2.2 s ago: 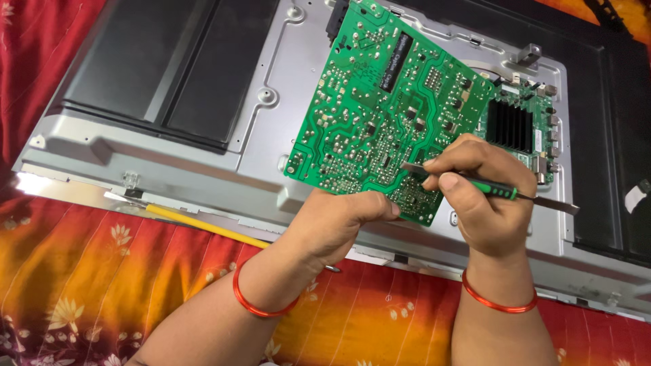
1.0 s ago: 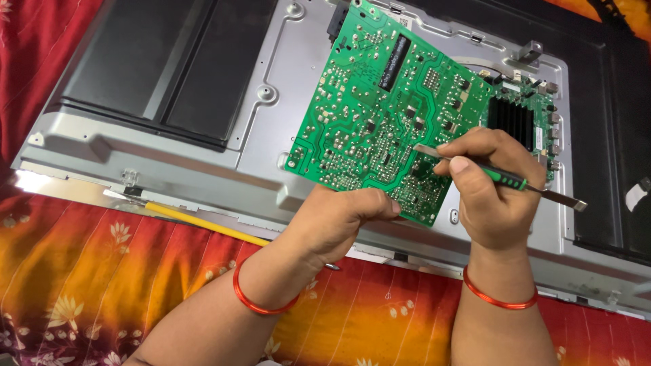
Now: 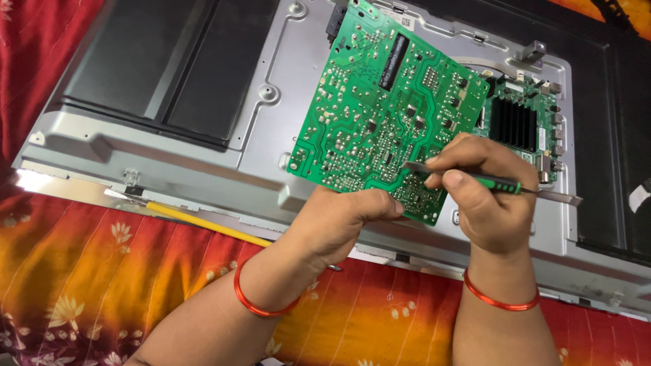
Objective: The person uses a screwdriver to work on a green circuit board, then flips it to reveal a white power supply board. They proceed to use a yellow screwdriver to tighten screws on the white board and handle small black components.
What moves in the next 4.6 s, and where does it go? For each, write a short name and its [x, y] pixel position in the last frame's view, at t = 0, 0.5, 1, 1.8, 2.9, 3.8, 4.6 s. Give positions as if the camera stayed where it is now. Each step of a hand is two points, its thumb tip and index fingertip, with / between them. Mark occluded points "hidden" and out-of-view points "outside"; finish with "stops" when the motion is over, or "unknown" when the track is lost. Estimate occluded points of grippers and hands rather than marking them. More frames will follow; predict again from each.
metal pry tool with green grip: [492, 183] [488, 178] [489, 183] [494, 173] [480, 186] [479, 193] [489, 187]
right hand: [451, 175]/[437, 170] [450, 167]/[438, 158] [446, 175]/[435, 172] [457, 157]/[450, 149] [441, 180]/[428, 171] [437, 193]/[426, 181] [445, 186]/[436, 180]

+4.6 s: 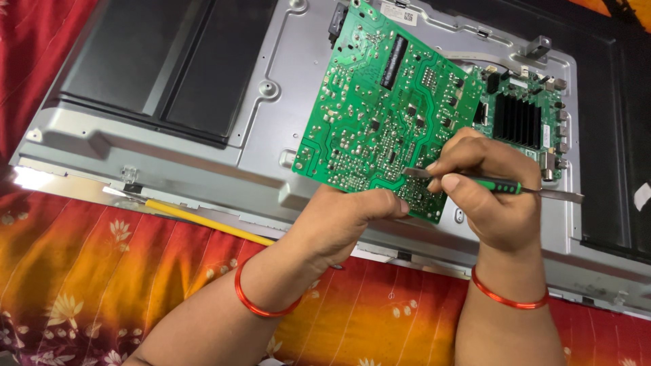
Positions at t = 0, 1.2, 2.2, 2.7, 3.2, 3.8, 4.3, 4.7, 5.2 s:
metal pry tool with green grip: [492, 185] [496, 175] [487, 168] [486, 165] [486, 164] [495, 156] [500, 157] stops
left hand: [399, 207]/[407, 177] [399, 204]/[407, 184] [395, 190]/[399, 183] [396, 193]/[402, 181] [396, 194]/[402, 184] [398, 199]/[405, 185] [407, 202]/[411, 180] stops
right hand: [448, 183]/[438, 178] [458, 170]/[444, 165] [451, 163]/[439, 154] [450, 157]/[441, 148] [451, 156]/[441, 147] [462, 143]/[452, 134] [468, 143]/[458, 137] stops

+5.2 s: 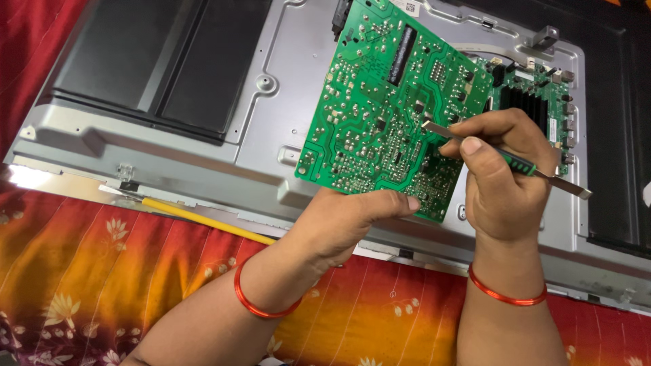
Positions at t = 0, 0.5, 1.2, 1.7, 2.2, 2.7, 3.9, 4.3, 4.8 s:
metal pry tool with green grip: [507, 160] [504, 156] [501, 157] [498, 156] stops

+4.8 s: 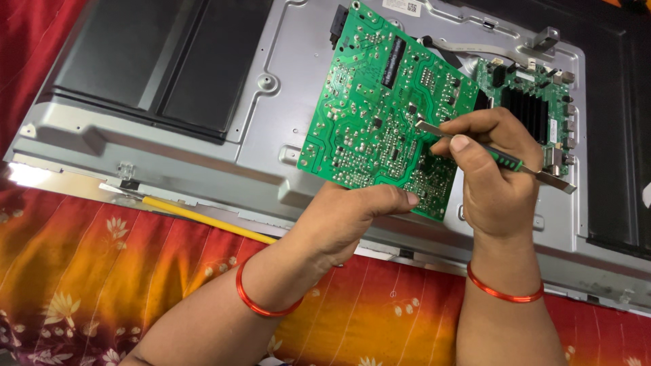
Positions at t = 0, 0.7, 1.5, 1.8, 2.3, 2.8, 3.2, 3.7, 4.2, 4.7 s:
metal pry tool with green grip: [494, 157] [494, 156] [494, 156] [495, 157] [501, 158] [501, 158] [500, 155] [483, 149] [478, 152] [485, 143]
right hand: [463, 139]/[454, 135] [462, 139]/[452, 136] [462, 140]/[451, 137] [460, 140]/[452, 136] [463, 147]/[455, 142] [463, 147]/[455, 141] [464, 145]/[455, 139] [450, 138]/[450, 129] [465, 149]/[438, 137] [480, 127]/[468, 128]

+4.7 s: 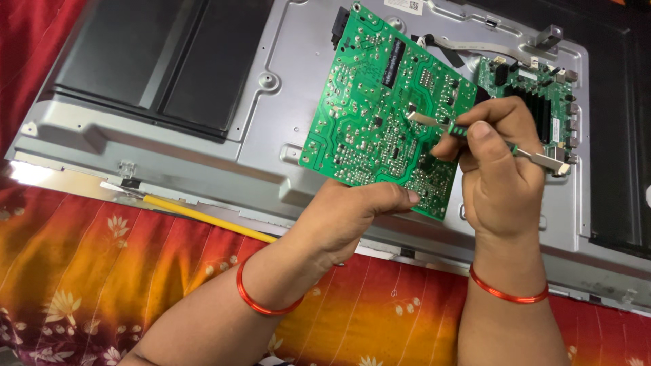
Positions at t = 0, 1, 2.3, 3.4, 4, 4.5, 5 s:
right hand: [482, 125]/[470, 127] [466, 130]/[464, 133] [453, 132]/[456, 128] [487, 129]/[475, 121] [479, 128]/[468, 121] [478, 132]/[467, 127] [476, 128]/[467, 126]

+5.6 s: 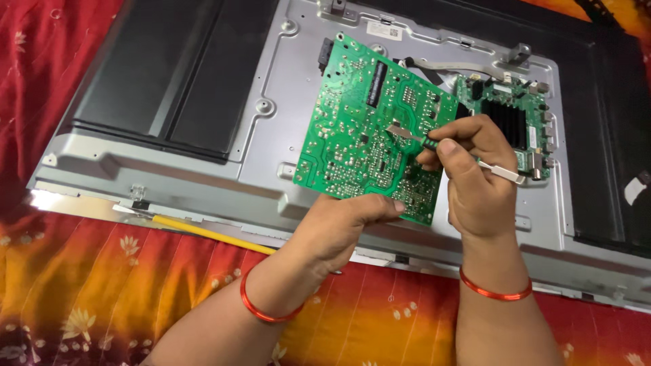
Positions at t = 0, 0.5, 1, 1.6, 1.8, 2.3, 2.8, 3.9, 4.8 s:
green and white power supply circuit board: [378, 128] [379, 122] [382, 118] [380, 117] [383, 117] [388, 119] [388, 120] [381, 116] [406, 118]
metal pry tool with green grip: [454, 154] [464, 152] [470, 156] [483, 146] [483, 142] [483, 148] [487, 157] [481, 147] [494, 151]
left hand: [392, 204]/[396, 185] [383, 202]/[383, 175] [380, 204]/[385, 171] [378, 202]/[382, 164] [381, 205]/[384, 167] [383, 209]/[388, 175] [386, 210]/[390, 176] [378, 206]/[384, 168] [354, 149]/[373, 119]
right hand: [449, 144]/[441, 137] [462, 141]/[455, 133] [466, 142]/[459, 136] [490, 131]/[476, 121] [488, 127]/[475, 120] [478, 133]/[474, 128] [491, 141]/[483, 136] [483, 137]/[458, 129] [468, 143]/[467, 112]

